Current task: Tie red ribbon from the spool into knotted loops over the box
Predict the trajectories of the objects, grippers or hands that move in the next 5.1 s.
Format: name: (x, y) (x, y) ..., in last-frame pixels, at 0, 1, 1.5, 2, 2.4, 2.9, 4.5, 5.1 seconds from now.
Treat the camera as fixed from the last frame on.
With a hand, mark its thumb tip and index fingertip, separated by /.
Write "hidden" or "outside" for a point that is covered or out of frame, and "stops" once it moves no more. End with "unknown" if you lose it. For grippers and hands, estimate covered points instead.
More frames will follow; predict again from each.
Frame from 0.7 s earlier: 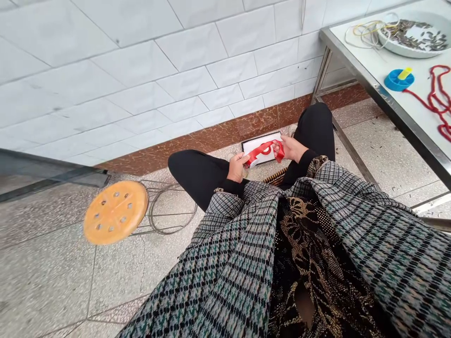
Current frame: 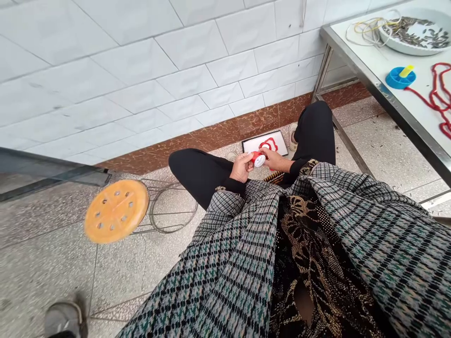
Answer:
white spool of red ribbon: (258, 160) (263, 165) (265, 161) (261, 152) (249, 146) (250, 147) (255, 157) (254, 162)
loose red ribbon strand: (264, 150) (271, 148) (273, 147) (271, 149) (263, 147) (263, 152) (273, 151) (263, 161)
left hand: (255, 153)/(253, 157) (260, 156)/(259, 165) (265, 160)/(262, 164) (258, 152)/(254, 157) (244, 148)/(246, 153) (245, 148)/(245, 156) (255, 158)/(252, 161) unknown
right hand: (262, 161)/(258, 155) (269, 144)/(266, 144) (273, 143)/(270, 143) (263, 157)/(265, 160) (262, 150)/(262, 151) (265, 155)/(264, 162) (269, 141)/(269, 143) (263, 163)/(259, 158)

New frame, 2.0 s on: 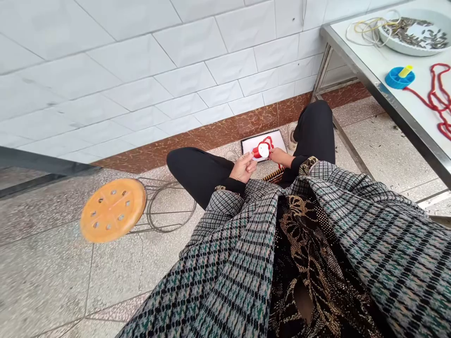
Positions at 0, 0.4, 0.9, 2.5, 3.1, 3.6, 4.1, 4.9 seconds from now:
white spool of red ribbon: (260, 151) (249, 145) (249, 146) (254, 157) (253, 161) (252, 165) (251, 169) (253, 166)
loose red ribbon strand: (271, 148) (262, 146) (262, 151) (272, 150) (262, 161) (261, 157) (278, 152) (259, 154)
left hand: (257, 151)/(253, 156) (244, 147)/(245, 152) (244, 147)/(244, 155) (254, 157)/(251, 161) unknown
right hand: (262, 156)/(264, 159) (261, 149)/(261, 150) (264, 155)/(263, 161) (268, 141)/(268, 142) (263, 162)/(259, 158) (262, 160)/(260, 154) (278, 139)/(277, 141) (260, 165)/(258, 159)

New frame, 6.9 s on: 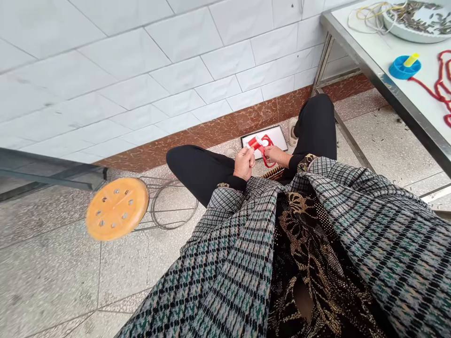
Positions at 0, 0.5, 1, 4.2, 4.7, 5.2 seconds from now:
white spool of red ribbon: (254, 145) (252, 142) (252, 143) hidden hidden (177, 118)
loose red ribbon strand: (266, 157) (262, 148) (262, 157) (203, 180) (204, 182) (232, 170)
right hand: (262, 156)/(263, 153) (260, 149)/(261, 150) (258, 160)/(260, 157) (267, 144)/(265, 146) (272, 153)/(272, 149) (278, 145)/(279, 147)

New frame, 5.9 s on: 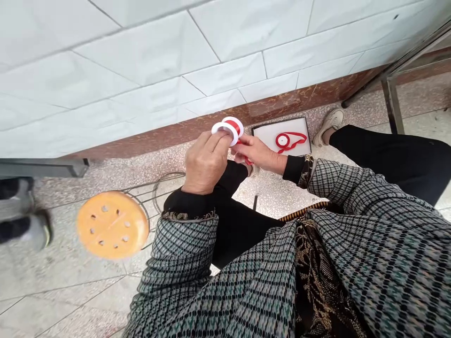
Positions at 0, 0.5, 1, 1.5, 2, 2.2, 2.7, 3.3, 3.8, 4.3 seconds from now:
white spool of red ribbon: (228, 131) (258, 91) (274, 99) (249, 89) (123, 92) (77, 100) (160, 85) (179, 85) (258, 93) (262, 92)
loose red ribbon strand: (243, 150) (271, 111) (299, 163) (282, 132) (249, 110) (245, 100) (313, 87) (314, 84) (315, 136) (290, 132)
left hand: (226, 142)/(234, 136) (257, 106)/(265, 103) (268, 112)/(274, 110) (245, 107)/(250, 107) (146, 117)/(146, 117) (126, 121)/(133, 113) (172, 112)/(177, 112) (188, 108)/(192, 113) (254, 113)/(258, 110) (255, 111)/(263, 108)
right hand: (226, 144)/(230, 147) (268, 114)/(273, 120) (279, 118)/(280, 126) (290, 150)/(290, 151) (319, 128)/(311, 132) (341, 106)/(331, 106) (400, 40)/(396, 30) (398, 48)/(381, 42) (367, 79)/(364, 77) (278, 108)/(272, 118)

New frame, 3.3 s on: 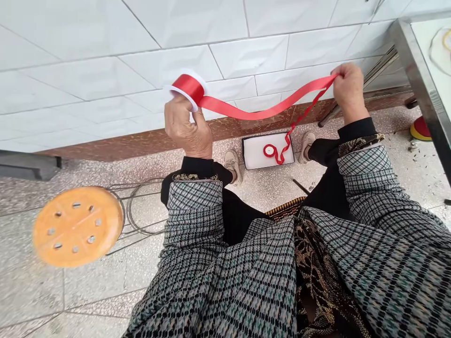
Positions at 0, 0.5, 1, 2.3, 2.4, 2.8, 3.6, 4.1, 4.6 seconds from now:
white spool of red ribbon: (188, 90) (246, 101) (249, 101) (263, 125) (268, 129) (272, 135) (267, 122) (252, 108) (236, 103)
loose red ribbon strand: (289, 101) (293, 142) (269, 127) (288, 111) (290, 110) (288, 120) (287, 138) (268, 136) (257, 135)
left hand: (192, 108)/(195, 111) (243, 115)/(246, 113) (244, 114)/(249, 112) (256, 131)/(260, 135) (263, 136)/(264, 139) (272, 145)/(268, 144) (267, 135)/(267, 129) (254, 112)/(256, 107) (241, 107)/(244, 106)
right hand: (338, 81)/(329, 77) (324, 99)/(324, 99) (259, 107)/(256, 118) (282, 83)/(277, 90) (284, 88)/(279, 88) (278, 108)/(273, 107) (271, 116)/(270, 118) (261, 120)/(257, 115) (244, 126)/(248, 135)

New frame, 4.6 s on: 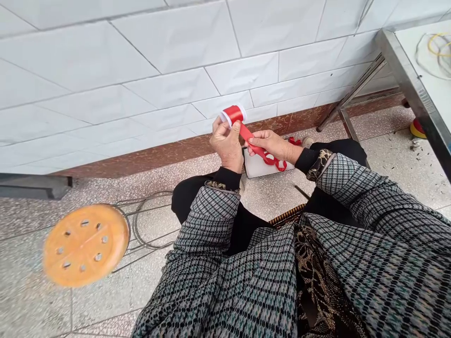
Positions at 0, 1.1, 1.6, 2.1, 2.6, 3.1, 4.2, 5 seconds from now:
white spool of red ribbon: (233, 116) (249, 122) (249, 126) (255, 132) (258, 136) (254, 133) (246, 136) (243, 133)
loose red ribbon strand: (255, 146) (266, 139) (273, 130) (282, 115) (280, 137) (279, 156) (270, 138) (263, 135)
left hand: (238, 120)/(241, 118) (254, 129)/(251, 128) (256, 131)/(250, 134) (257, 138)/(254, 139) (259, 140)/(258, 138) (255, 134)/(253, 136) (245, 138)/(244, 138) (240, 134)/(240, 135)
right hand: (241, 138)/(246, 146) (251, 125)/(256, 134) (261, 109)/(264, 117) (277, 98)/(274, 99) unknown

